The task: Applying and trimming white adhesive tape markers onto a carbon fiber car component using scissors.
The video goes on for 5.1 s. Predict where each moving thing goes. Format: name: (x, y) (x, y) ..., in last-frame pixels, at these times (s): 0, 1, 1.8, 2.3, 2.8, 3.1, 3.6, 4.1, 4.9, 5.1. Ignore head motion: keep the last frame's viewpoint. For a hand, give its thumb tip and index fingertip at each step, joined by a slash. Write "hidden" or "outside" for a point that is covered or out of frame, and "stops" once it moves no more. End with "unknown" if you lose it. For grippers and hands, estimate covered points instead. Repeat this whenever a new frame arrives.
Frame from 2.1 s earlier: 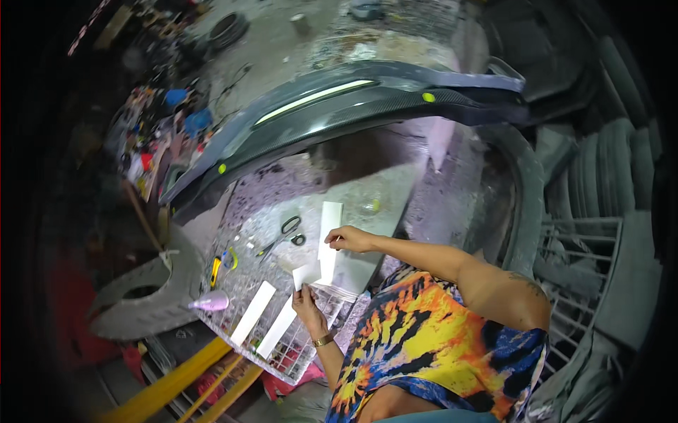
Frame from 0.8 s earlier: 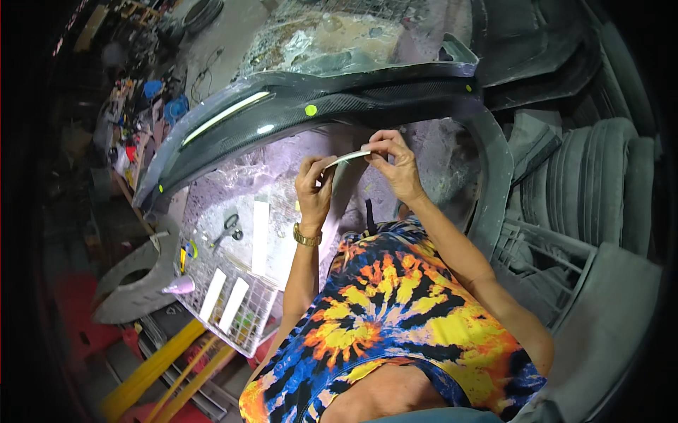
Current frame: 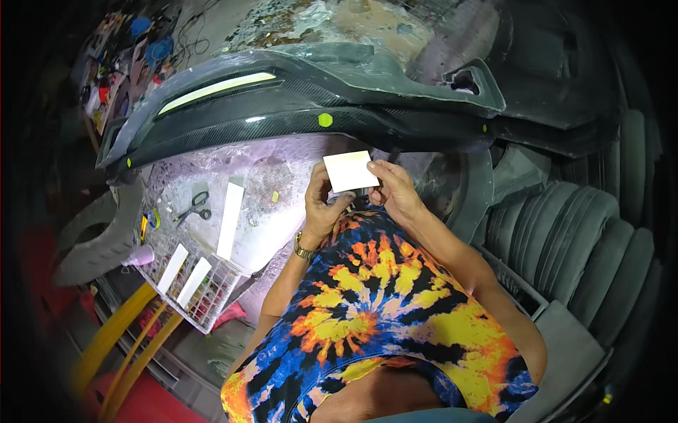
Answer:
small white tape square: (351, 171) (347, 107) (323, 141) (324, 139) (325, 140) (321, 137) (321, 140) (320, 147) stops
left hand: (350, 190)/(343, 170) (338, 154)/(337, 149) (337, 125)/(321, 117) (334, 123)/(314, 115) (334, 119)/(314, 113) (329, 118)/(310, 112) stops
right hand: (371, 159)/(369, 169) (378, 87)/(378, 84) (342, 103)/(344, 99) (340, 101)/(341, 96) (341, 101)/(344, 98) (336, 98)/(337, 95) (337, 103)/(337, 98) (337, 108)/(339, 103) stops

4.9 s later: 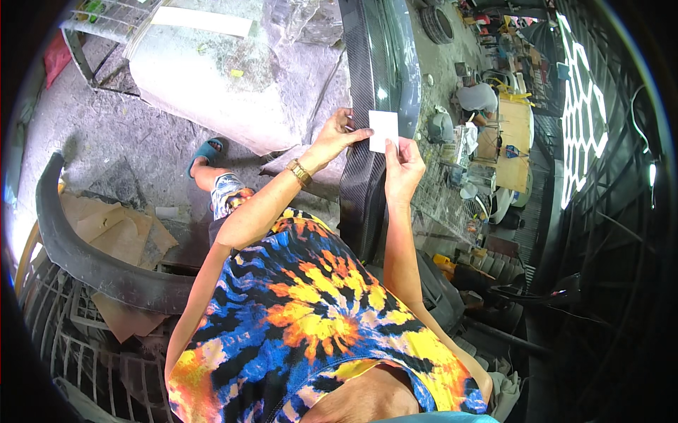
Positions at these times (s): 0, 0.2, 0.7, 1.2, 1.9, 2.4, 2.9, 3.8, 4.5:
small white tape square: (383, 131) (383, 131) (382, 133) (383, 133) (386, 134) (390, 132) (395, 131) (445, 150) (445, 150)
left hand: (371, 134)/(356, 113) (370, 134)/(355, 112) (371, 137)/(355, 113) (372, 132)/(354, 106) (370, 122)/(359, 103) (371, 150)/(350, 116) (365, 133)/(353, 116) (233, 142)/(231, 144) (173, 151)/(169, 156)
right hand: (389, 140)/(391, 141) (389, 141)/(390, 141) (388, 142)/(390, 142) (388, 144)/(392, 142) (413, 162)/(414, 159) (431, 165)/(431, 161) (434, 176)/(435, 171) (382, 219)/(386, 208) (276, 237)/(266, 219)

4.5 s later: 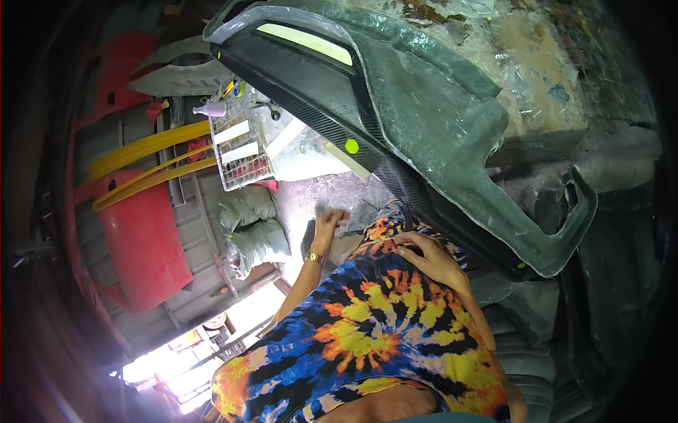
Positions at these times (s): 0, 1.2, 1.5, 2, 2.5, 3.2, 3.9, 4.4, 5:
small white tape square: (347, 160) (404, 166) (425, 164) (419, 163) (441, 156) (463, 157) (468, 158) (421, 159) (352, 170)
left hand: (340, 211)/(345, 212) (432, 153)/(418, 124) (445, 157)/(427, 125) (463, 174)/(426, 122) (441, 152)/(429, 125) (452, 160)/(439, 131) (425, 161)/(423, 155) (400, 164)/(411, 169) (352, 171)/(351, 158)
right hand: (401, 252)/(401, 236) (427, 164)/(434, 155) (448, 164)/(454, 164) (443, 160)/(451, 161) (445, 160)/(455, 161) (454, 166)/(462, 166) (496, 204)/(501, 210) (469, 204)/(471, 202) (406, 226)/(407, 216)

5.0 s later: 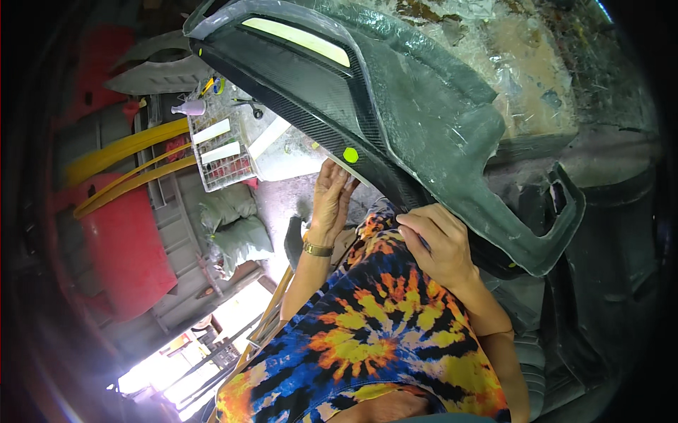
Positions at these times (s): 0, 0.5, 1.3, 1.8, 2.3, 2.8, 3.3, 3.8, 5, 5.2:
small white tape square: (344, 168) (342, 182) (396, 168) (417, 162) (418, 161) (418, 166) (415, 177) (387, 179) (424, 197) (424, 197)
left hand: (345, 170)/(343, 155) (337, 178)/(333, 160) (379, 163)/(380, 169) (420, 177)/(401, 158) (406, 158)/(404, 157) (414, 156)/(413, 154) (421, 171)/(418, 176) (401, 158)/(403, 176) (322, 126)/(321, 122) (268, 121)/(258, 116)
right hand: (405, 227)/(406, 218) (392, 234)/(392, 220) (402, 210)/(401, 196) (459, 193)/(471, 176) (454, 194)/(463, 174) (430, 174)/(430, 161) (451, 189)/(451, 176) (431, 194)/(430, 181) (428, 222)/(429, 218) (417, 224)/(417, 210)

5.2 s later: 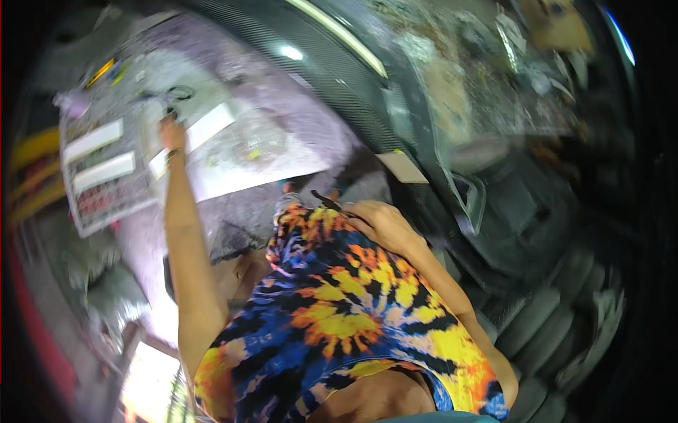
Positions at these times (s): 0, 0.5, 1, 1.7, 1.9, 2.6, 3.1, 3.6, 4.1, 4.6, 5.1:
black-handled scissors: (169, 98) (160, 114) (265, 192) (347, 206) (374, 184) (494, 133) (481, 134) (465, 129) (466, 127) (464, 130) (450, 136)
small white tape square: (403, 167) (403, 167) (403, 167) (403, 167) (403, 167) (382, 132) (382, 135) (383, 136) (382, 139) (378, 142) (368, 148)
left hand: (184, 119)/(176, 111) (161, 130)/(157, 126) (251, 256)/(240, 243) (344, 213)/(341, 209) (362, 202)/(365, 192) (372, 152)/(345, 118) (378, 154)/(351, 119) (384, 152)/(357, 118) (388, 151)/(361, 118) stops
right hand: (355, 221)/(352, 209) (349, 223)/(346, 210) (272, 222)/(250, 211) (378, 234)/(351, 227) (401, 254)/(369, 227) (512, 187)/(513, 155) (503, 173)/(507, 153) (487, 168)/(496, 145) (488, 161)/(499, 135) (489, 161)/(502, 138) (480, 166)/(496, 142)

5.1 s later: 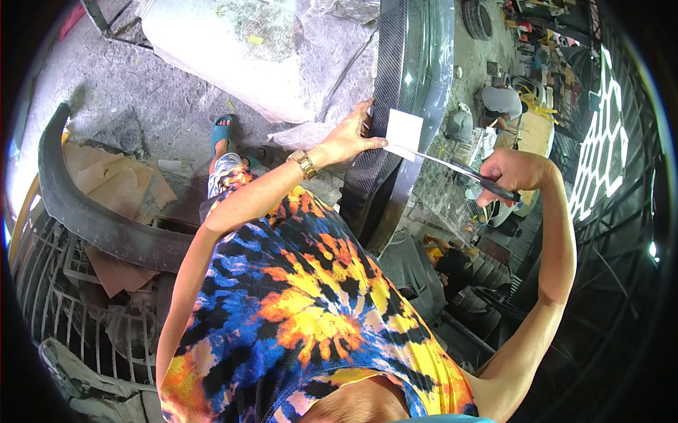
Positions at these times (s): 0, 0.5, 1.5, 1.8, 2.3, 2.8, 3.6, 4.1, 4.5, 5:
black-handled scissors: (464, 171) (487, 188) (377, 154) (394, 154) hidden hidden hidden hidden hidden hidden
small white tape square: (404, 133) (416, 133) (416, 133) (408, 120) (403, 123) (396, 123) stops
left hand: (386, 145)/(370, 101) (373, 131)/(362, 101) (338, 101)/(332, 95) (337, 107)/(331, 92) (354, 117)/(348, 106) (364, 125)/(356, 115) (359, 117)/(352, 112) (355, 108)/(349, 109) (352, 116)/(346, 109) (355, 131)/(346, 108)
right hand: (481, 205)/(496, 197) (491, 231)/(497, 221) (376, 158)/(381, 158) (405, 147)/(407, 140) (392, 132)/(391, 119) (387, 145)/(390, 127) (377, 147)/(392, 125) (360, 141)/(378, 116) (371, 149)/(393, 126) (363, 152)/(375, 133)

